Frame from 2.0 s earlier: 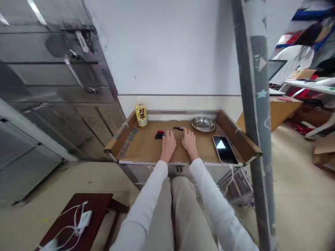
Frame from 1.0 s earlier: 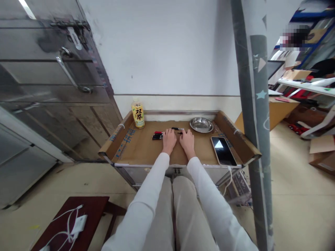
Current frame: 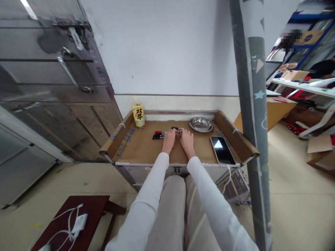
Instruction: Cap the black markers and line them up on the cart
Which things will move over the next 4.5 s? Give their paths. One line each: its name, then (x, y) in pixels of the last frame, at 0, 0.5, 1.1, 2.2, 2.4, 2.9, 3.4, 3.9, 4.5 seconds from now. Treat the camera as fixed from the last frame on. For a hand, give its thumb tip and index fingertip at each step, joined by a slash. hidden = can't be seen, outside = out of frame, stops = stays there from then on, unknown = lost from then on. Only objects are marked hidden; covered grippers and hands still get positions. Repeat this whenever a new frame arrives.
black marker: (177, 128) (178, 129) (178, 129) (176, 131) (176, 131) (165, 132) (159, 137) stops
left hand: (176, 134)/(177, 133) (177, 133)/(179, 130) (174, 132)/(177, 127) (174, 133)/(176, 132) (175, 134)/(177, 132) (169, 135)/(168, 134) (163, 140)/(162, 138) (164, 140)/(164, 137) (172, 142)/(173, 142)
right hand: (184, 135)/(182, 134) (183, 135)/(179, 133) (182, 133)/(180, 132) (184, 134)/(182, 132) (183, 134)/(181, 132) (179, 138)/(182, 124) (180, 139)/(179, 135) (180, 139)/(179, 135) (179, 142)/(180, 136)

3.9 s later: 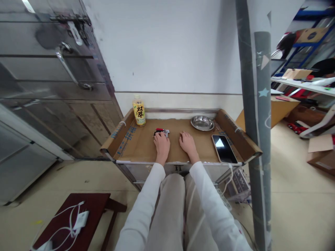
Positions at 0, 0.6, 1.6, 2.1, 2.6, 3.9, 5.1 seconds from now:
black marker: (160, 136) (160, 137) (160, 137) (163, 139) (177, 130) stops
left hand: (165, 138)/(165, 135) (173, 141)/(174, 140) (167, 150)/(176, 145) (162, 141)/(161, 139) (179, 131)/(178, 125) (181, 133)/(180, 133) (177, 133)/(177, 133)
right hand: (181, 137)/(180, 134) (180, 141)/(181, 135) (179, 143)/(180, 136) (179, 142)/(179, 137) (181, 129)/(178, 128) (183, 130)/(184, 129) (183, 133)/(181, 132)

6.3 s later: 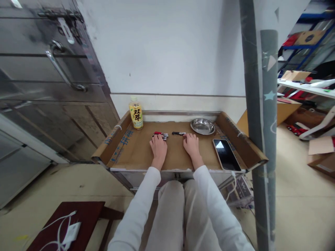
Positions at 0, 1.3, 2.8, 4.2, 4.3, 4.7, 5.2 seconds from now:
black marker: hidden (172, 141) (176, 136) stops
black marker: (158, 137) (158, 137) (158, 137) (158, 137) (158, 137) (159, 137) (167, 140)
left hand: (162, 141)/(162, 138) (175, 142)/(175, 140) (174, 138)/(175, 136) (174, 136)/(174, 137) (171, 136)/(171, 136) (157, 140)/(157, 137) (166, 142)/(167, 140)
right hand: (187, 139)/(184, 137) (176, 135)/(174, 137) (179, 143)/(176, 140) (184, 137)/(183, 138) (185, 137)/(184, 136) (185, 137)/(185, 135) (175, 136)/(173, 136)

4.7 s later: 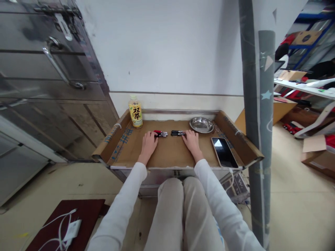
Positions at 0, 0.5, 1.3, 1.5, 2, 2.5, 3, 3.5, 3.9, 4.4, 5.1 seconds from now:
black marker: (159, 135) (166, 138) (170, 131) (173, 135) (174, 138) (178, 138) stops
black marker: (161, 134) (161, 134) (161, 134) (161, 134) (161, 134) (161, 134) (161, 134) (160, 134) (164, 140) (159, 141) (163, 143)
left hand: (156, 138)/(156, 135) (166, 140)/(166, 138) (164, 125)/(163, 121) (168, 132)/(168, 131) (173, 138)/(175, 138) (175, 141)/(177, 140) (173, 139)/(174, 139) (158, 137)/(160, 133) (160, 141)/(159, 139) (157, 143)/(157, 142) (161, 144)/(161, 143)
right hand: (184, 135)/(184, 134) (174, 134)/(172, 135) (178, 136)/(176, 133) (181, 136)/(182, 133) (177, 141)/(172, 141) (182, 142)/(182, 141) (183, 138)/(182, 137) (181, 143)/(178, 141) (178, 142)/(176, 140) (173, 140)/(170, 140) (178, 141)/(173, 142)

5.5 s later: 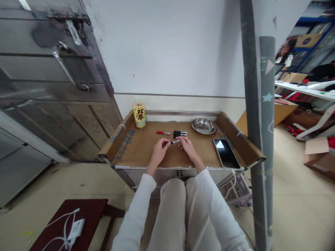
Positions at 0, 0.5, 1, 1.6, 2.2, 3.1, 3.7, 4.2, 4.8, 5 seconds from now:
black marker: (171, 143) (178, 138) (178, 144) (179, 140) (181, 140) stops
red marker: (163, 132) (163, 132) (163, 132) (163, 132) (163, 132) (165, 133) (171, 139) (175, 136) (183, 146) (180, 142)
left hand: (169, 143)/(170, 143) (177, 133)/(177, 129) (177, 143)/(177, 142) (175, 141)/(179, 139) (179, 144)/(179, 144) (165, 134)/(167, 130) (171, 140)/(171, 139) (172, 130)/(171, 127) (180, 146)/(179, 147) (176, 143)/(178, 143)
right hand: (180, 137)/(176, 139) (181, 139)/(180, 138) (189, 139)/(190, 137) (179, 145)/(174, 143) (186, 144)/(183, 145) (188, 138)/(186, 138) (178, 134)/(176, 135) (180, 137)/(178, 136) (187, 139)/(186, 138) (180, 145)/(176, 144)

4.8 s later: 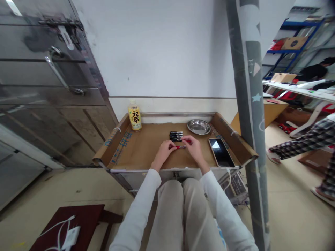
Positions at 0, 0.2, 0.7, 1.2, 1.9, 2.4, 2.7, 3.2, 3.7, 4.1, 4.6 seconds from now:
left hand: (176, 148)/(175, 148) (172, 144)/(174, 144) (171, 145)/(174, 143) (172, 145)/(174, 145) (165, 138)/(167, 137) (161, 140)/(162, 137) (161, 141)/(163, 137) (161, 142)/(163, 138) (170, 146)/(173, 146) (172, 147)/(173, 146) (171, 138)/(171, 138)
right hand: (182, 140)/(181, 139) (176, 146)/(172, 146) (181, 147)/(178, 146) (181, 145)/(178, 144) (188, 141)/(186, 138) (188, 142)/(186, 138) (188, 142)/(185, 138) (188, 143)/(185, 139) (183, 145)/(181, 145) (180, 146)/(180, 146) (179, 141)/(178, 141)

